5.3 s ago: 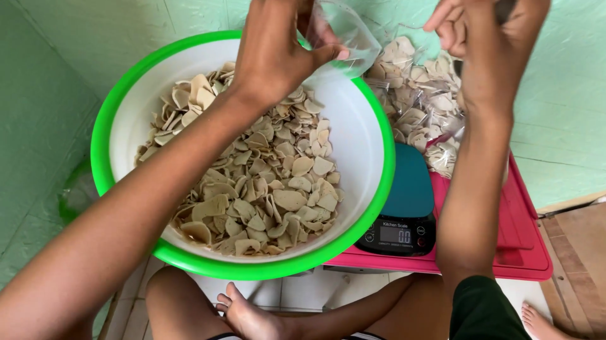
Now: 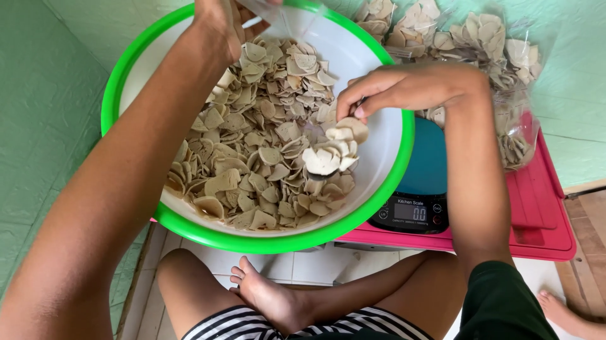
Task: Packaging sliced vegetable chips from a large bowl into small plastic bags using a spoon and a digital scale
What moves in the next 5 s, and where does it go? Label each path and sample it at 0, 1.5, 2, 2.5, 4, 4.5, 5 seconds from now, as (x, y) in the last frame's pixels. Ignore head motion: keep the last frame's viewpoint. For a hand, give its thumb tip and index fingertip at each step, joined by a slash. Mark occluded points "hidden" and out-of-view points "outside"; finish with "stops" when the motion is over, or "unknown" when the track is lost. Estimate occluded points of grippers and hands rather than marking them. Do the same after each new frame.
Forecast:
small clear plastic bag: (284, 13) hidden hidden (279, 13) outside (269, 2) (283, 23)
metal spoon: (339, 146) (326, 108) (338, 131) (329, 137) (327, 107) (335, 129) (338, 117)
right hand: (361, 112)/(342, 127) (355, 91)/(335, 92) (333, 142)/(330, 158) (359, 113)/(335, 117) (359, 89)/(333, 95) (332, 142)/(324, 156) (337, 128)/(323, 140)

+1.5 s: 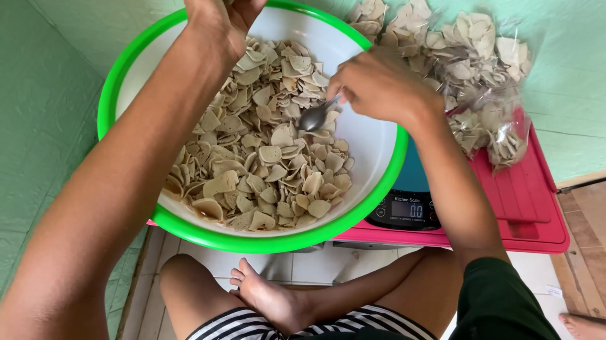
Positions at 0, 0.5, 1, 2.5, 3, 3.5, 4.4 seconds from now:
small clear plastic bag: hidden hidden (272, 18) outside (261, 7) (276, 27) (293, 57)
metal spoon: (322, 111) (334, 134) (326, 141) (323, 110) (331, 133) (334, 120) (340, 77)
right hand: (350, 93)/(330, 95) (329, 146)/(327, 162) (355, 116)/(331, 120) (354, 91)/(328, 99) (328, 145)/(321, 160) (333, 132)/(319, 144) (359, 77)/(343, 65)

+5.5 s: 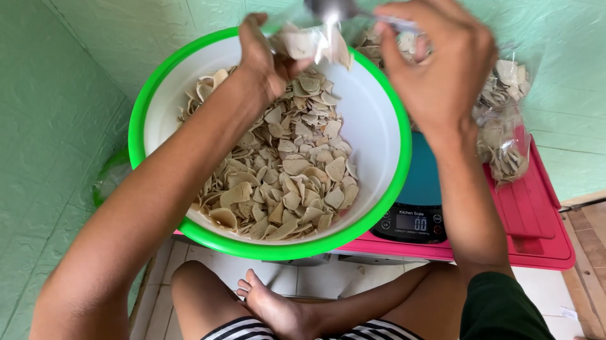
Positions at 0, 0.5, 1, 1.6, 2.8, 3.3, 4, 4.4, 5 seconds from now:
small clear plastic bag: (309, 43) (280, 32) (249, 20) (290, 33) (315, 58) (310, 67) (303, 53) (309, 50) (313, 62)
metal spoon: (358, 12) (339, 133) (337, 150) (339, 153) (388, 35) (367, 45) (356, 31) outside (348, 24)
right hand: (383, 21)/(381, 10) (364, 123)/(345, 122) (336, 156)/(325, 172) (354, 139)/(338, 155) (427, 37)/(401, 27) (398, 44)/(376, 36) (401, 27)/(377, 23) (381, 36)/(386, 19) (390, 29)/(369, 17)

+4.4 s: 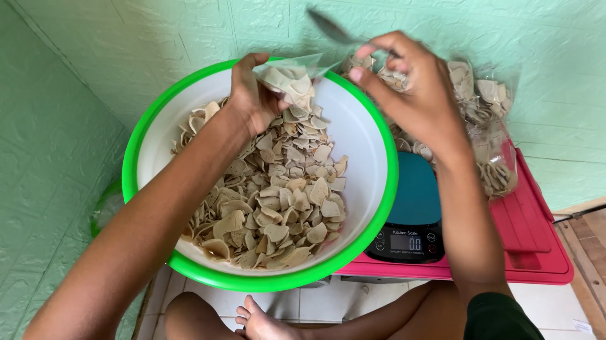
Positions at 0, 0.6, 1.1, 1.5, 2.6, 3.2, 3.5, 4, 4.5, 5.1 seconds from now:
small clear plastic bag: (294, 81) (298, 92) (294, 85) (291, 83) (296, 97) (343, 78) (350, 99) (310, 79) (298, 67) (312, 87)
metal spoon: (348, 38) (325, 60) (323, 56) (344, 73) (343, 102) (432, 45) (431, 48) (412, 42) (321, 152) (331, 177)
left hand: (267, 55)/(294, 70) (270, 61)/(291, 72) (266, 59)/(285, 70) (263, 59)/(281, 71) (275, 71)/(289, 89) (324, 92)/(321, 68) (324, 127)/(337, 117) (313, 109)/(329, 80) (301, 108)/(300, 64) (310, 124)/(321, 83)
right hand: (353, 72)/(358, 57) (364, 64)/(343, 54) (364, 50)/(341, 48) (381, 46)/(357, 59) (326, 97)/(325, 89) (371, 37)/(362, 39) (357, 65)/(352, 58) (392, 77)/(379, 57) (346, 137)/(332, 142) (333, 184)/(323, 192)

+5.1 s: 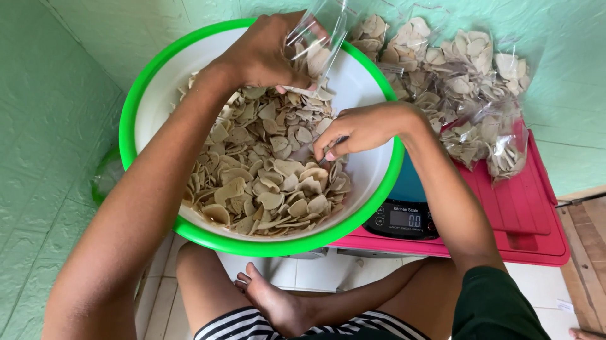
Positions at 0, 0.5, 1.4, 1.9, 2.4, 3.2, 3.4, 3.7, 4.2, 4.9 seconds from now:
small clear plastic bag: (314, 52) (318, 71) (314, 99) (314, 74) (299, 53) (305, 56) (304, 62) (312, 81) (307, 109) (328, 38)
metal spoon: (329, 149) (329, 156) (384, 82) (357, 34) (353, 17) (315, 165) (317, 169) (324, 162) (379, 92) outside
left hand: (311, 92)/(325, 47) (302, 112)/(320, 69) (301, 134)/(314, 93) (312, 107)/(327, 77) (305, 81)/(308, 59) (307, 92)/(314, 56) (304, 98)/(314, 64) (299, 121)/(316, 93) (292, 139)/(306, 122) (346, 71)/(343, 40)
right hand: (332, 156)/(321, 165) (333, 159)/(332, 171) (432, 65)/(409, 76) (386, 29)/(371, 29) (395, 31)/(381, 23) (322, 160)/(311, 169) (321, 169)/(325, 184) (336, 155)/(325, 167) (415, 76)/(393, 79) (404, 12)/outside

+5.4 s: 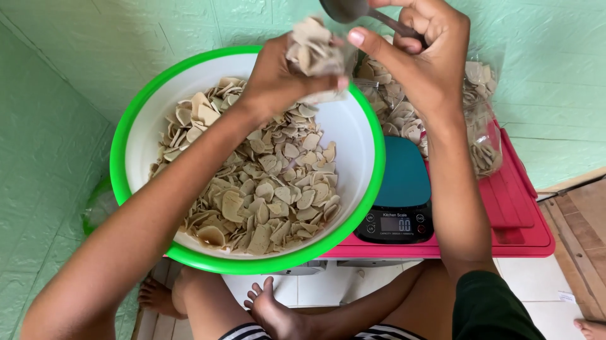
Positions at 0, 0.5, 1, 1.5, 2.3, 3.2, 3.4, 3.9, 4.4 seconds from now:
small clear plastic bag: (320, 57) (329, 72) (451, 96) (405, 170) (401, 170) (434, 137) (407, 116) (326, 95) (321, 92)
metal spoon: (371, 13) (349, 49) (500, 57) (427, 152) (434, 158) (466, 144) (428, 120) (372, 51) (385, 49)
left hand: (347, 83)/(338, 45) (356, 94)/(347, 54) (345, 79)/(346, 42) (328, 88)/(310, 81) (317, 86)/(300, 85) (342, 95)/(349, 99) (358, 120)/(372, 111) (334, 120)/(331, 86) (330, 106)/(324, 68)
right hand: (352, 29)/(367, 3) (340, 64)/(342, 38) (471, 51)/(483, 56) (421, 155)/(424, 145) (429, 153)/(428, 148) (465, 127)/(457, 119) (418, 89)/(416, 88) (393, 40)/(411, 58) (395, 38)/(403, 42)

